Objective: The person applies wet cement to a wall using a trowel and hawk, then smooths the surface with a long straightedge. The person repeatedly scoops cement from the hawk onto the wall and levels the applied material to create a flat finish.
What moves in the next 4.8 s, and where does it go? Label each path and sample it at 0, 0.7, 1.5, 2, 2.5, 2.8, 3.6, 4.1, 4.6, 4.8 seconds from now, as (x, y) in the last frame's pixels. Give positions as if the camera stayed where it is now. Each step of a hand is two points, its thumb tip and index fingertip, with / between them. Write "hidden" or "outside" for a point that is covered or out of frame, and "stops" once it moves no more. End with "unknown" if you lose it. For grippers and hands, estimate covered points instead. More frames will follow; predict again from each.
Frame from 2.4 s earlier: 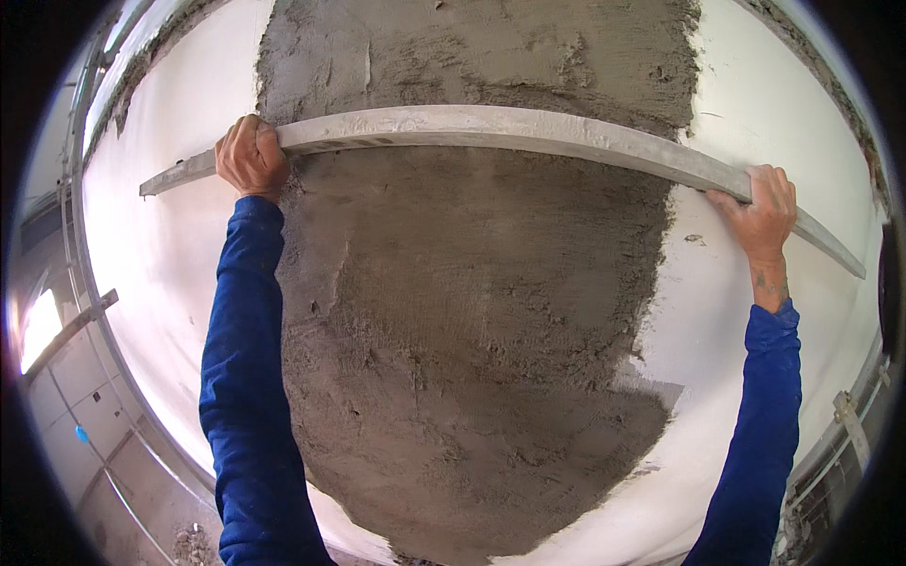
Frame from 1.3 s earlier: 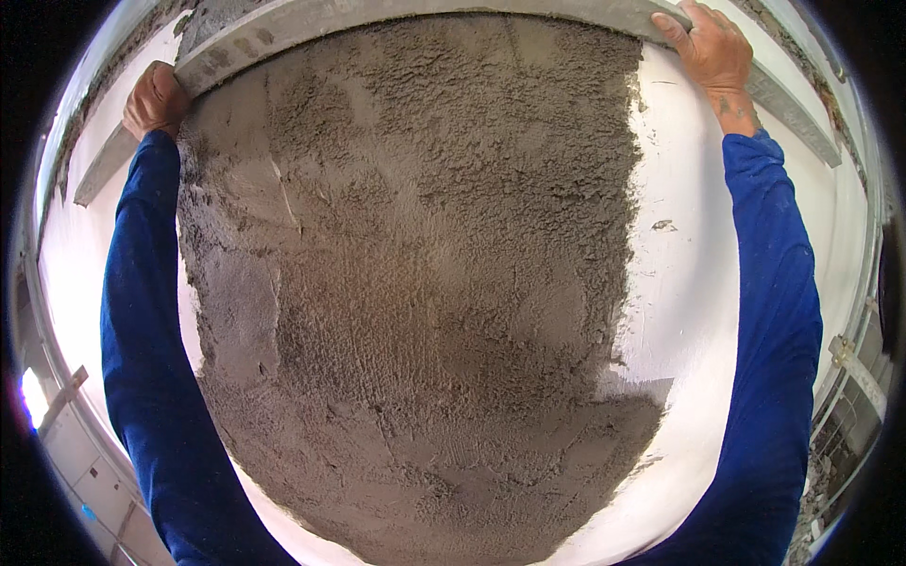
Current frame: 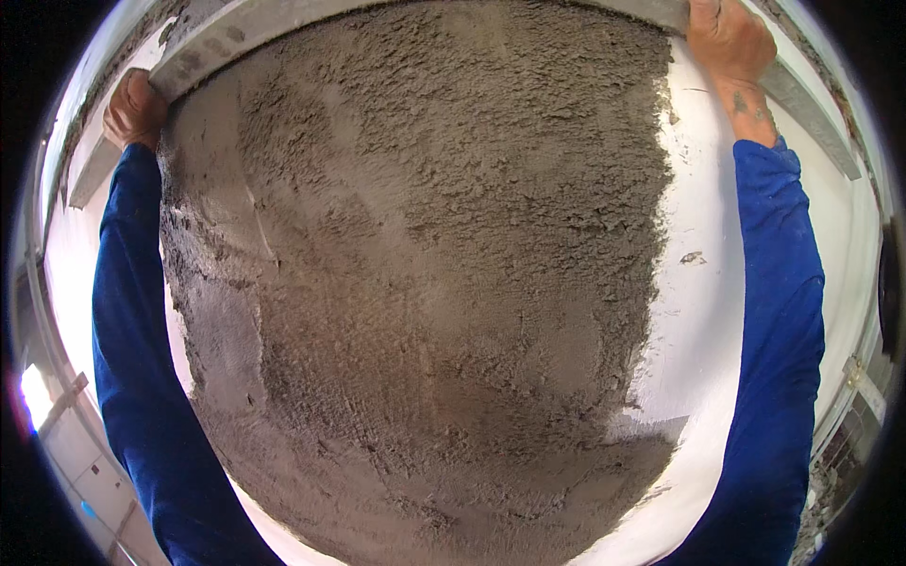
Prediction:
long aluminum straightedge: (368, 3) (442, 65) outside outside outside (458, 212) (462, 7) outside outside outside
left hand: (142, 79)/(143, 74) (136, 156)/(143, 160) (145, 38)/(145, 43) (159, 40)/(158, 26) (179, 68)/(157, 63) (176, 254)/(143, 233) (161, 105)/(152, 96) (184, 15)/(170, 14) (203, 33)/(188, 16) (207, 29)/(188, 13)
right hand: outside/(703, 0) (709, 72)/(715, 80) outside outside outside (701, 234)/(751, 207) (672, 39)/(714, 46) outside outside outside

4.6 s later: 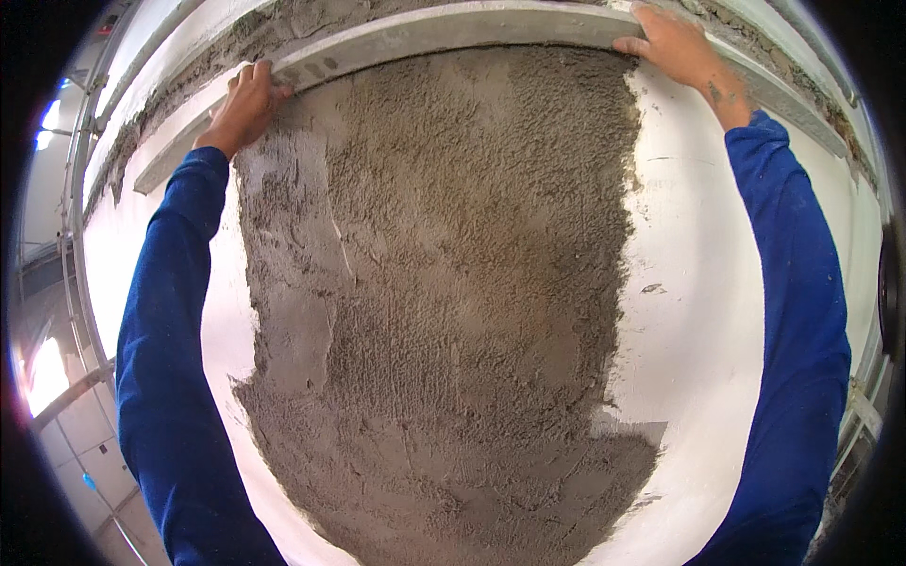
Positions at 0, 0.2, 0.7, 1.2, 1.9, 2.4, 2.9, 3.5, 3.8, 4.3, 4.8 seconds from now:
long aluminum straightedge: (474, 25) (484, 24) (337, 30) (334, 21) (491, 125) (475, 63) (332, 39) (473, 113) (477, 376) (462, 345) (452, 258)
left hand: (282, 87)/(266, 66) (285, 83)/(265, 64) (274, 51)/(256, 38) (276, 47)/(262, 32) (267, 177)/(255, 146) (256, 120)/(245, 95) (259, 64)/(248, 51) (241, 178)/(229, 154) (280, 358)/(267, 334) (293, 347)/(281, 321) (278, 267)/(264, 240)
right hand: (624, 43)/(648, 26) (625, 42)/(651, 27) (607, 9)/outside outside (627, 151)/(658, 118) (617, 81)/(650, 55) (595, 16)/outside (640, 148)/(673, 110) (644, 379)/(667, 353) (638, 349)/(660, 322) (638, 284)/(671, 253)

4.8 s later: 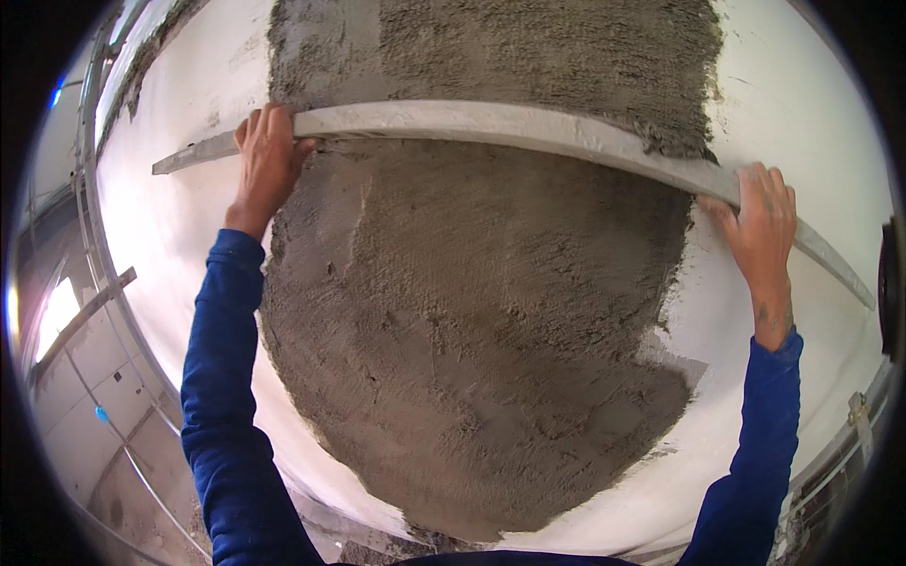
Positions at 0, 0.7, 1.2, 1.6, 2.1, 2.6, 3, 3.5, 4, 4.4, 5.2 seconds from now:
long aluminum straightedge: (517, 126) (546, 20) outside (400, 7) (506, 135) (510, 352) (510, 341) (504, 287) (527, 114) (538, 9) outside
left hand: (308, 140)/(295, 109) (305, 32)/(283, 17) outside outside (266, 156)/(245, 133) (338, 334)/(332, 310) (333, 319)/(326, 294) (326, 262)/(306, 237) (312, 127)/(291, 99) (308, 49)/(286, 30) outside
right hand: (707, 199)/(742, 176) (722, 70)/(749, 41) outside unknown

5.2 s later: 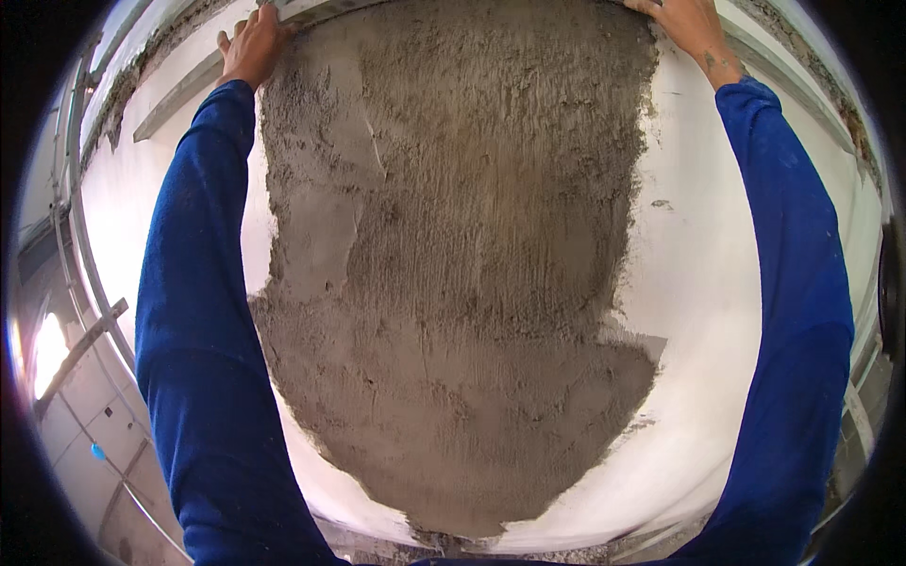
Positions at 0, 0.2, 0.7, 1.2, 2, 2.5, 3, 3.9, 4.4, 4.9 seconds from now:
long aluminum straightedge: (340, 6) (323, 47) (479, 417) (532, 518) (499, 497) (362, 553) outside hidden hidden hidden
left hand: (286, 23)/(266, 15) (262, 71)/(240, 54) (312, 413)/(294, 391) (438, 538)/(414, 529) outside outside outside unknown
right hand: (631, 5)/outside (677, 54)/(699, 29) (706, 383)/(724, 361) (798, 385)/(824, 320) (577, 493)/(529, 433) outside outside outside outside outside

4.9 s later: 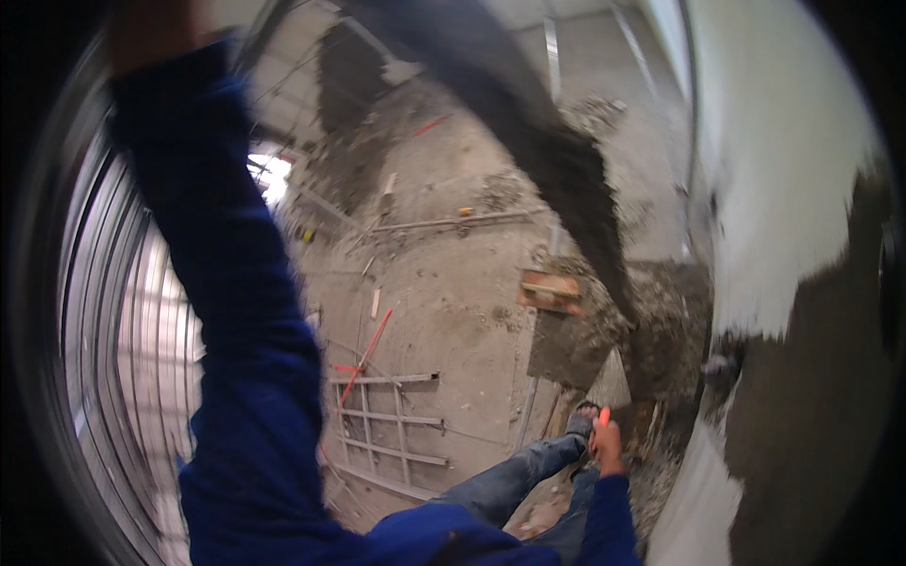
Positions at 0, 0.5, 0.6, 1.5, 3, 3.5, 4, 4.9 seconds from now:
long aluminum straightedge: hidden outside outside (220, 42) hidden hidden (317, 102) outside
pointed trowel with orange handle: (609, 393) (668, 395) (690, 389) (640, 270) (611, 361) (601, 364) (632, 362) (667, 402)
right hand: (593, 418)/(591, 430) (609, 470)/(630, 449) (614, 468)/(636, 447) (546, 535)/(623, 484) (594, 401)/(605, 399) (589, 408)/(600, 400) (616, 397)/(623, 390) (604, 517)/(631, 496)

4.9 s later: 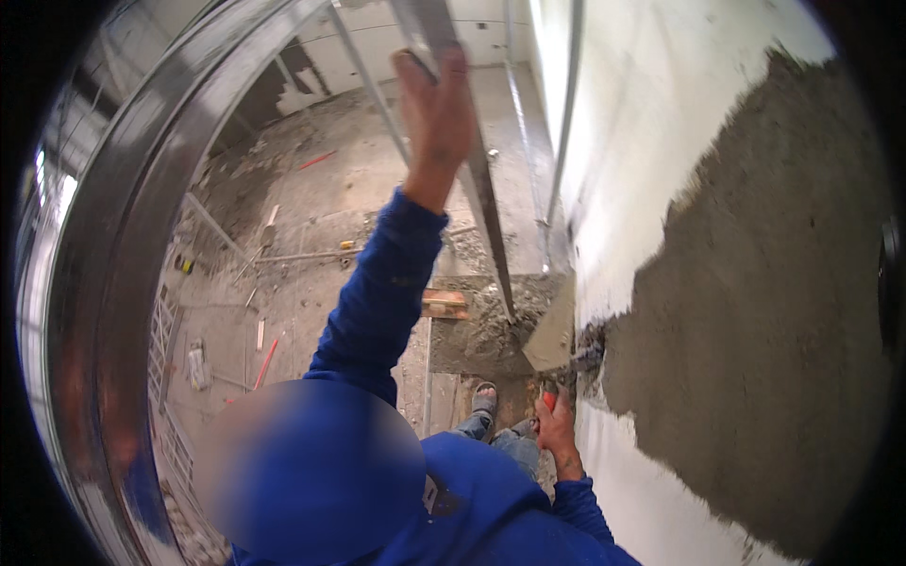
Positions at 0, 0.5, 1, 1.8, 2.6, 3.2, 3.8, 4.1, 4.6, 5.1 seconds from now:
long aluminum straightedge: (450, 99) (459, 104) (442, 126) (406, 161) (426, 187) (443, 200) (455, 209) (464, 201) (472, 221) (495, 196)
pointed trowel with orange handle: (552, 347) (456, 280) (458, 308) (456, 326) (485, 336) (507, 332) (507, 341) (508, 346) (488, 317) (562, 276)
left hand: (455, 47)/(438, 56) (445, 59)/(442, 58) (406, 64)/(401, 60) (354, 79)/(321, 70) (405, 146)/(387, 133) unknown
right hand: (540, 404)/(550, 393) (465, 361)/(495, 331) (465, 367)/(479, 356) (465, 382)/(476, 372) (486, 371)/(497, 362) (503, 368)/(512, 359) (509, 367)/(516, 359) (510, 365)/(517, 360) (510, 343)/(519, 329) (590, 328)/(599, 321)

